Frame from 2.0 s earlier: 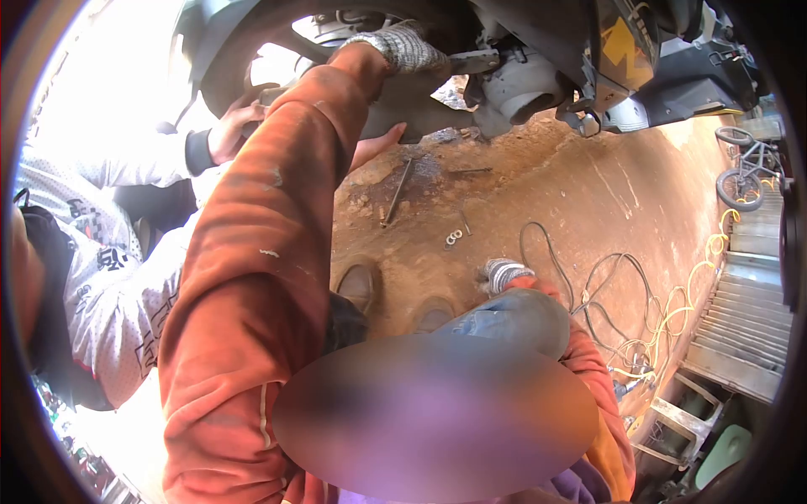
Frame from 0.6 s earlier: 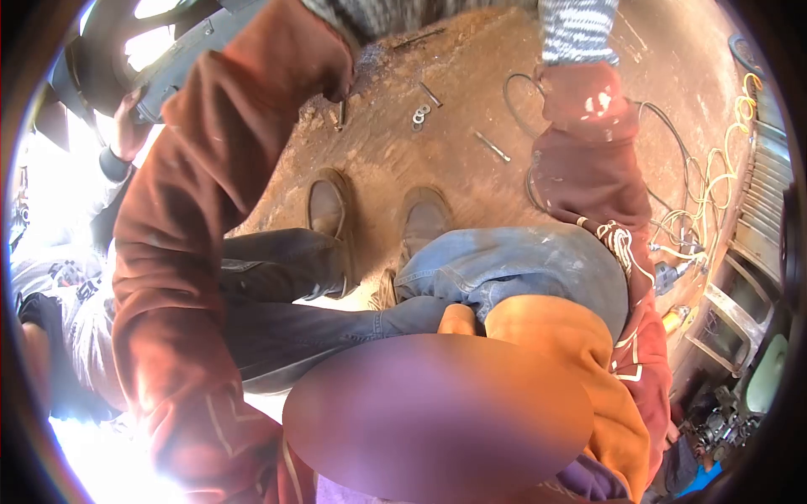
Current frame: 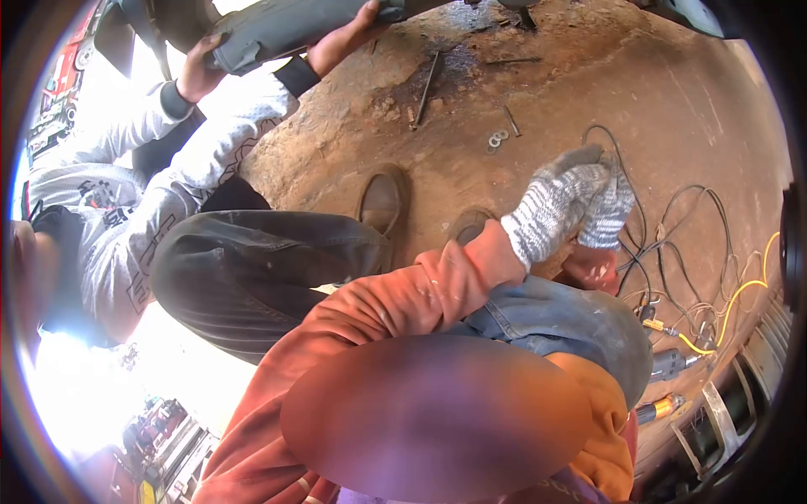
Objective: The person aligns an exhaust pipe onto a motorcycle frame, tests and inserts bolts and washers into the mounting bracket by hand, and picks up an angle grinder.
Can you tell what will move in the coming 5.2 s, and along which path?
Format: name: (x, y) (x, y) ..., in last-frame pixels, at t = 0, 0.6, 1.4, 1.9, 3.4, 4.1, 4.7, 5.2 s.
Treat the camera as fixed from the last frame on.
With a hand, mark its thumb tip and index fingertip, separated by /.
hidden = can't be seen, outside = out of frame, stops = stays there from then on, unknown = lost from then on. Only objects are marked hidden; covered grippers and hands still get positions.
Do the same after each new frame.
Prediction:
grey knit glove with yellow cuff: hidden (536, 177) (653, 144) (608, 159) (625, 187) stops
grey knit glove with yellow cuff: hidden hidden hidden hidden (549, 208) (535, 230) (545, 233) (535, 243)
left hand: (583, 168)/(595, 156) (543, 130)/(563, 116) (514, 238)/(530, 236) (415, 126)/(409, 124) (528, 164)/(523, 185) (533, 185)/(520, 198) (543, 194)/(529, 202) (510, 169)/(501, 177)
right hand: (599, 167)/(599, 157) (585, 153)/(584, 139) (640, 134)/(648, 140) (586, 145)/(598, 137) (539, 173)/(546, 161) (546, 227)/(550, 210) (548, 251)/(551, 234) (545, 282)/(545, 266)

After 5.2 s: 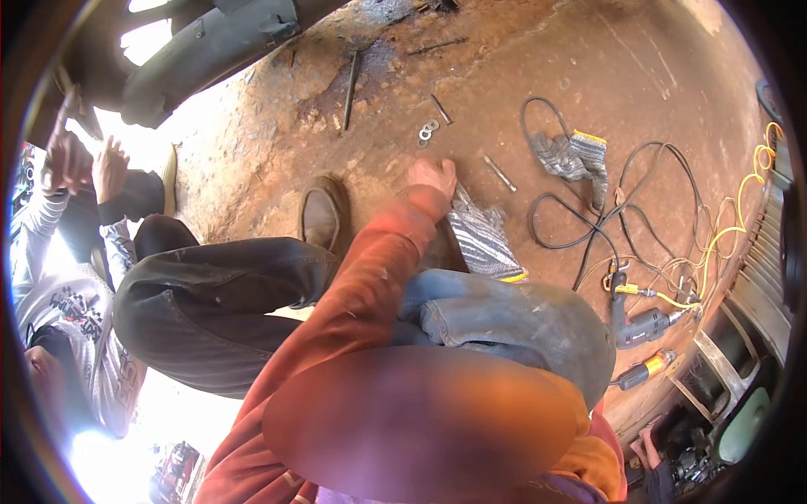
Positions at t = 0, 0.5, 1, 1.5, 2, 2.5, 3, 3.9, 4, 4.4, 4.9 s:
dark grey exhaust muffler: (208, 53) (208, 53) (208, 53) (208, 53) (208, 53) (208, 53) (208, 53) (185, 59) (180, 65) (180, 69) (177, 76)
grey knit glove with yellow cuff: (479, 237) (445, 183) stops
flat metal washer: (434, 125) (433, 124) (444, 128) (454, 134) (426, 130) (426, 116) hidden hidden hidden outside outside
left hand: (444, 160)/(437, 169) (428, 129)/(418, 119) (443, 132)/(437, 135) (426, 127)/(432, 113) (409, 116)/(419, 113) (410, 111)/(420, 107) outside outside outside outside outside
right hand: (499, 272)/(497, 256) (513, 250)/(510, 237) (456, 132)/(454, 125) (460, 135)/(458, 127) (440, 130)/(440, 123) (432, 111)/(431, 104) outside outside outside outside outside

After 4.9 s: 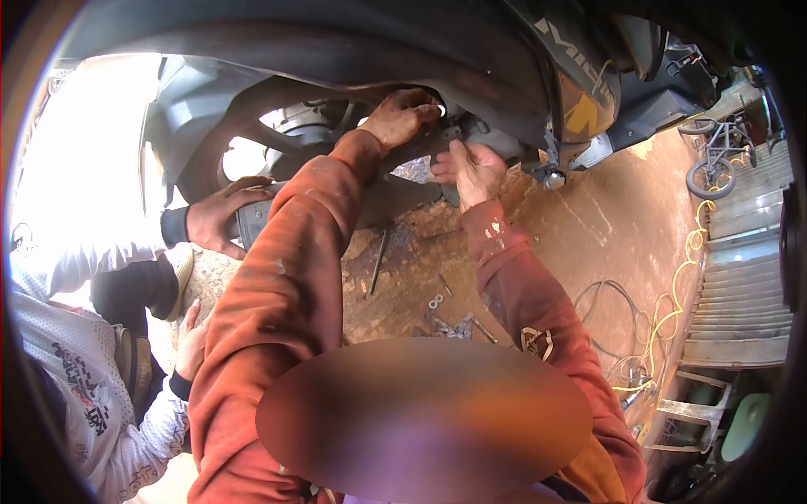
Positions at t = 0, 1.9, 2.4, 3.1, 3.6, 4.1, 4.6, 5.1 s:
dark grey exhaust muffler: (265, 214) (316, 216) stops
long silver bolt: hidden hidden hidden (477, 316) (474, 314) (472, 317) (478, 315) (488, 265)
flat metal washer: (441, 110) hidden hidden (448, 282) hidden hidden hidden hidden
flat metal washer: (439, 299) (439, 299) (439, 299) (439, 299) (447, 301) (455, 304) (465, 307) (493, 279)

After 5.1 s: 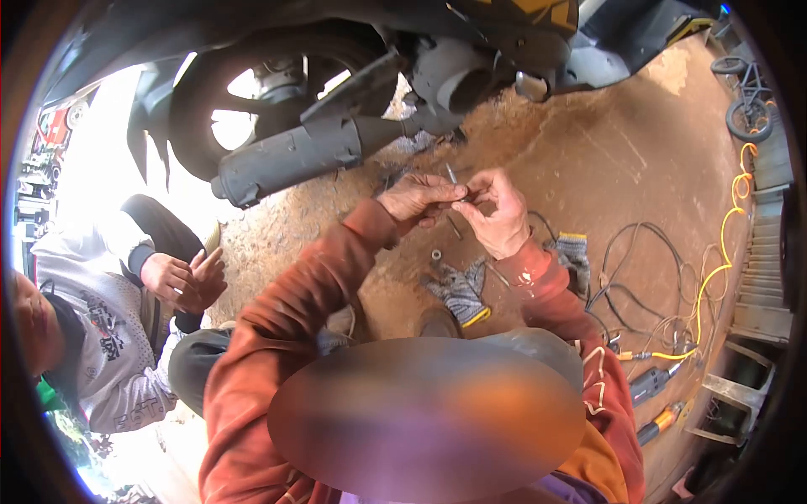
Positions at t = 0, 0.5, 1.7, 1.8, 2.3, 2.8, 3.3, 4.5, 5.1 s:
dark grey exhaust muffler: (293, 157) (316, 151) (306, 143) (301, 143) (301, 143) (301, 143) (301, 143) (255, 158) (251, 158)
long silver bolt: (454, 179) (408, 77) (407, 65) hidden hidden hidden hidden hidden hidden
left hand: (459, 187)/(458, 194) (356, 97)/(342, 84) (361, 76)/(353, 71) (350, 60)/(346, 67) (318, 17)/(381, 55) (335, 44)/(381, 73) (356, 53)/(359, 52) (385, 43)/(388, 37) (380, 43)/(381, 35)
right hand: (462, 205)/(473, 193) (415, 92)/(419, 83) (405, 68)/(422, 50) (416, 79)/(435, 66) (364, 84)/(366, 67) (365, 87)/(364, 81) (376, 68)/(391, 61) (406, 68)/(413, 72) (405, 63)/(403, 71)

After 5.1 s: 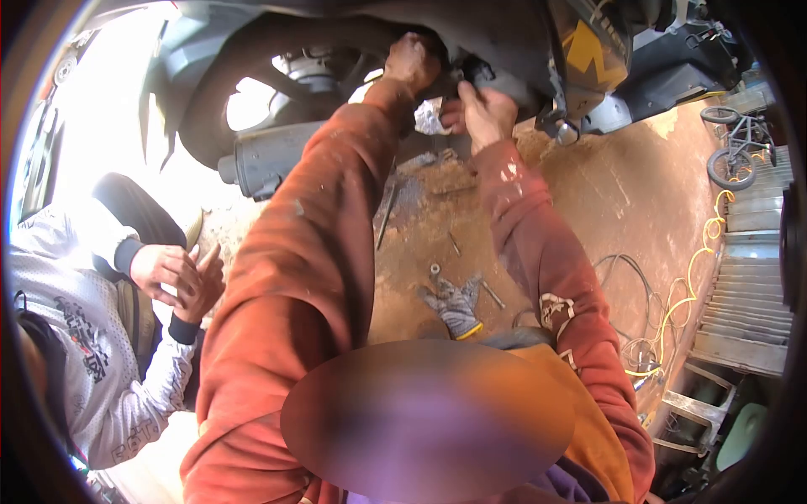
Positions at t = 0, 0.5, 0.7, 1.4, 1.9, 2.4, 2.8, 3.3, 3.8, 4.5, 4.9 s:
dark grey exhaust muffler: (277, 156) (279, 153) (283, 153) (278, 155) (281, 156) (295, 154) (295, 153) (294, 153) (282, 157) (281, 155) (299, 157)
left hand: (434, 57)/(434, 48) (436, 61)/(440, 57) (437, 63)/(440, 55) (433, 63)/(435, 51) (436, 60)/(438, 53) (442, 55)/(426, 53) (438, 48)/(427, 49) (438, 55)/(427, 50) (436, 48)/(439, 46) (409, 82)/(415, 71) (427, 72)/(431, 67)
right hand: (462, 88)/(455, 94) (458, 134)/(454, 123) (460, 95)/(459, 93) (465, 85)/(470, 80) (458, 88)/(462, 87) (455, 92)/(468, 77) (457, 92)/(462, 82) (454, 94)/(465, 82) (454, 109)/(454, 109) (462, 123)/(460, 123) (454, 125)/(454, 128)

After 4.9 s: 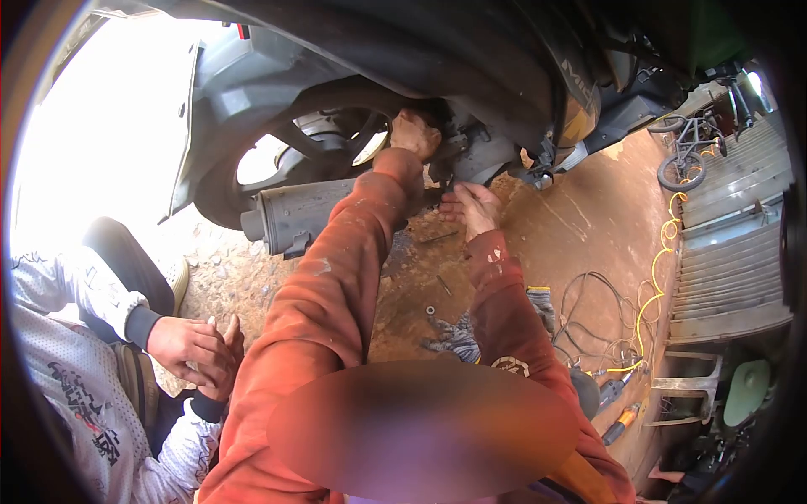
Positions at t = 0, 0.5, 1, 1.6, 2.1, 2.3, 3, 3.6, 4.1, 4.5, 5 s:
left hand: (429, 133)/(429, 127) (439, 130)/(428, 123) (436, 131)/(425, 128) (433, 127)/(423, 129) (448, 120)/(431, 127) (449, 145)/(440, 149) (448, 165)/(448, 168) (446, 116)/(438, 116) (440, 114)/(434, 112) (438, 114)/(426, 111) (439, 122)/(430, 121)
right hand: (457, 183)/(454, 184) (450, 179)/(445, 177) (461, 186)/(456, 184) (460, 170)/(451, 162) (483, 167)/(476, 157) (500, 172)/(495, 167) (453, 184)/(456, 155) (448, 178)/(448, 177) (462, 172)/(460, 167) (464, 181)/(461, 179) (461, 177)/(459, 183)

